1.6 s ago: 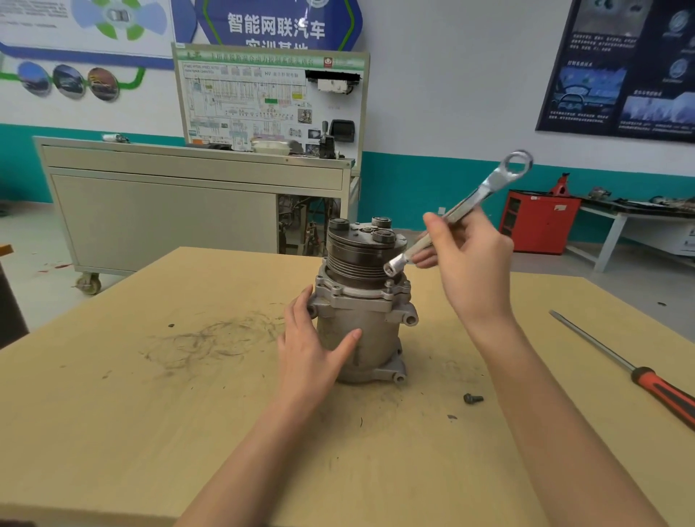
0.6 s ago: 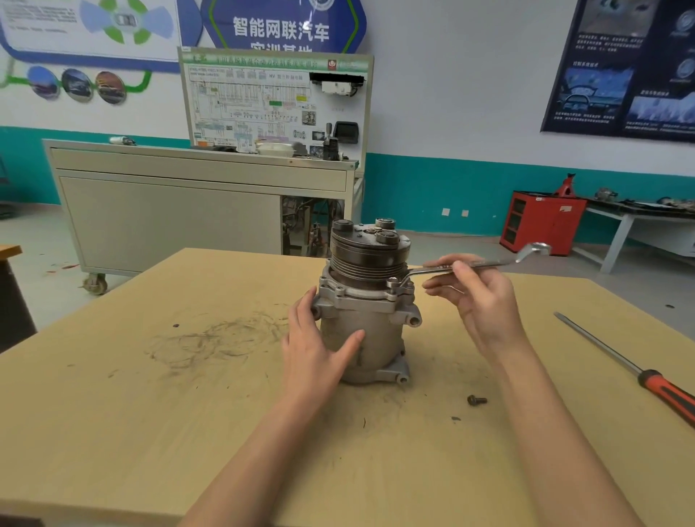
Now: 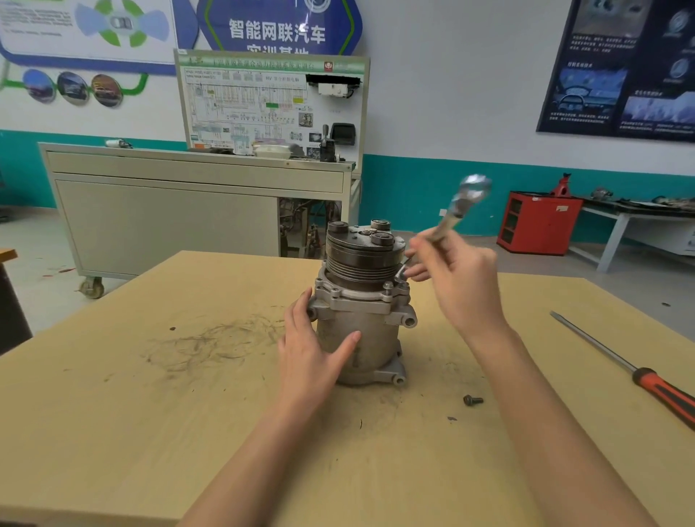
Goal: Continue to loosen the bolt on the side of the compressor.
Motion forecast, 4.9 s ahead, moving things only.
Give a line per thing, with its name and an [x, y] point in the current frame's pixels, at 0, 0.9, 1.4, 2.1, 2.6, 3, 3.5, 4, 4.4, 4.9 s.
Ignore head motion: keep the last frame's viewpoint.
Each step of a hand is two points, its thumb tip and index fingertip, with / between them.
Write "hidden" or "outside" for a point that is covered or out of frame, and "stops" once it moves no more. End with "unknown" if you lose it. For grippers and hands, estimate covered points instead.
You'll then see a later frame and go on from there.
silver offset ring wrench: [437, 233] [442, 267] [418, 227] [462, 269] [458, 231] [352, 304] [428, 259] [355, 283] [468, 271] [459, 248]
right hand: [412, 236]/[407, 245] [435, 261]/[439, 252] [392, 234]/[398, 244] [439, 261]/[429, 264] [445, 215]/[421, 245] [352, 287]/[366, 293] [432, 247]/[417, 257] [356, 274]/[363, 277] [447, 255]/[427, 264] [471, 225]/[453, 226]

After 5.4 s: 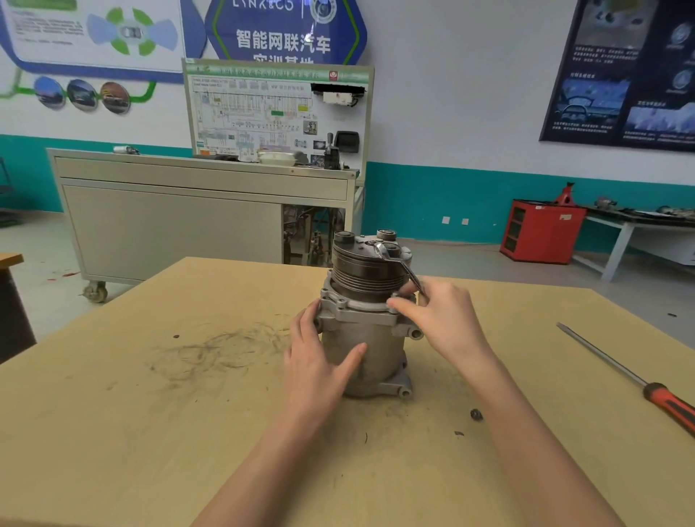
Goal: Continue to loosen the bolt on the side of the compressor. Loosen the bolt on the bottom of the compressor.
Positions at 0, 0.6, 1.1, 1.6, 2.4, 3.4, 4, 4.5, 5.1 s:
silver offset ring wrench: [414, 278] [497, 349] [508, 388] [502, 355] [496, 317] [338, 331] [450, 291] [434, 322] [460, 320]
small dark bolt: [392, 301] [473, 361] [479, 397] [477, 395] [477, 395] [477, 395] [477, 395] hidden hidden
left hand: [363, 343]/[317, 297] [363, 344]/[317, 299] [416, 310]/[332, 261] [382, 302]/[318, 241] [367, 328]/[317, 274] [354, 321]/[323, 277] [368, 326]/[321, 275] stops
right hand: [389, 293]/[398, 294] [477, 350]/[483, 361] [481, 370]/[496, 390] [497, 328]/[488, 340] [488, 303]/[468, 290] [355, 307]/[353, 309] [454, 285]/[437, 286] [412, 304]/[404, 300] [425, 296]/[409, 298]

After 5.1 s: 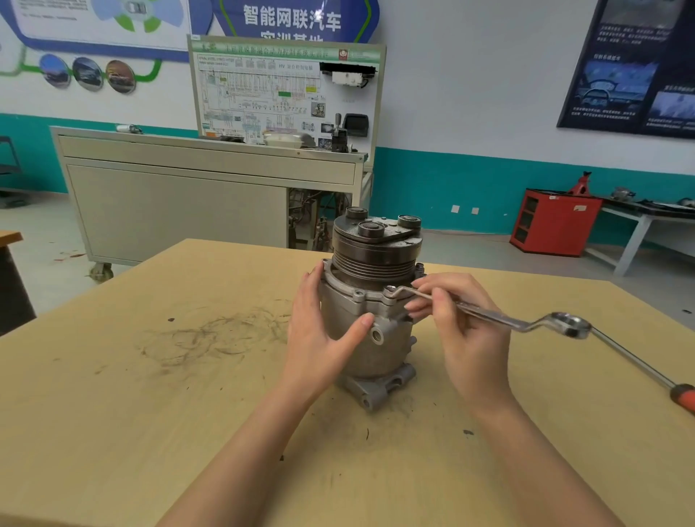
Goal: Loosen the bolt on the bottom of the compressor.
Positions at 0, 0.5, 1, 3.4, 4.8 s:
silver offset ring wrench: [478, 312] [485, 276] [343, 310] [477, 318] [459, 268]
right hand: [438, 283]/[419, 285] [437, 258]/[422, 265] [363, 283]/[367, 297] [447, 302]/[428, 303] [466, 257]/[453, 266]

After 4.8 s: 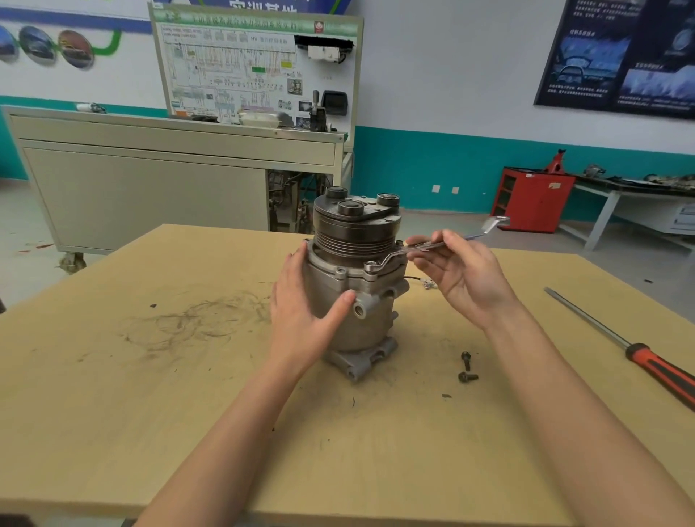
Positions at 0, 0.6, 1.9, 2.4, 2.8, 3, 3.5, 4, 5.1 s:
silver offset ring wrench: [437, 243] [416, 214] hidden [285, 269] [397, 272] [460, 273] [445, 217] [298, 265] [456, 212]
right hand: [443, 233]/[430, 241] [377, 209]/[392, 223] unknown

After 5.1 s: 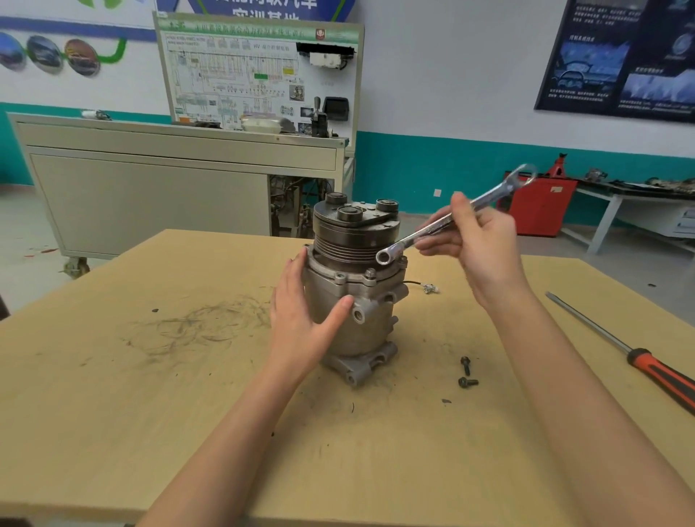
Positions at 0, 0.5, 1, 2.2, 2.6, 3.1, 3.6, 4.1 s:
silver offset ring wrench: [454, 217] [299, 274] [451, 262] [301, 291] [458, 263] [473, 217] [303, 286] [386, 278]
left hand: [350, 292]/[302, 245] [345, 289]/[320, 263] [349, 295]/[305, 246] [342, 290]/[308, 246] [350, 293]/[304, 244] [350, 292]/[303, 244] [346, 290]/[314, 255] [348, 294]/[304, 245]
right hand: [451, 197]/[429, 219] [323, 266]/[320, 277] [413, 246]/[394, 261] [335, 265]/[326, 272] [433, 252]/[416, 260] [456, 202]/[438, 222] [336, 265]/[328, 269] [364, 269]/[364, 269]

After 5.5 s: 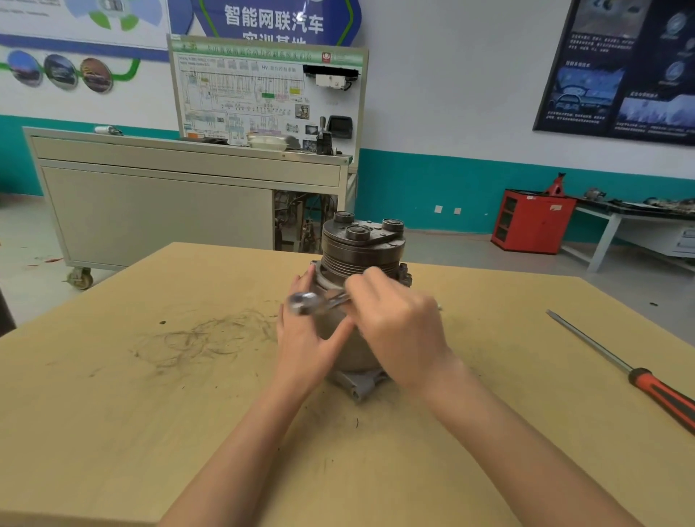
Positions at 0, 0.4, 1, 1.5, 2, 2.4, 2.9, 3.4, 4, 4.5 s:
silver offset ring wrench: [337, 298] [436, 280] [389, 237] [315, 293] [461, 289] [439, 261] [353, 246] [362, 311] [436, 260] [347, 235]
left hand: [353, 310]/[315, 262] [355, 310]/[313, 262] [355, 309]/[314, 262] [352, 305]/[326, 276] [357, 308]/[316, 261] stops
right hand: [354, 283]/[355, 293] [434, 272]/[421, 271] [365, 245]/[379, 251] [347, 283]/[340, 285] [426, 270]/[412, 272] [437, 247]/[419, 257] [343, 257]/[366, 258] [357, 286]/[366, 294] [434, 248]/[419, 252] [347, 256]/[367, 258]

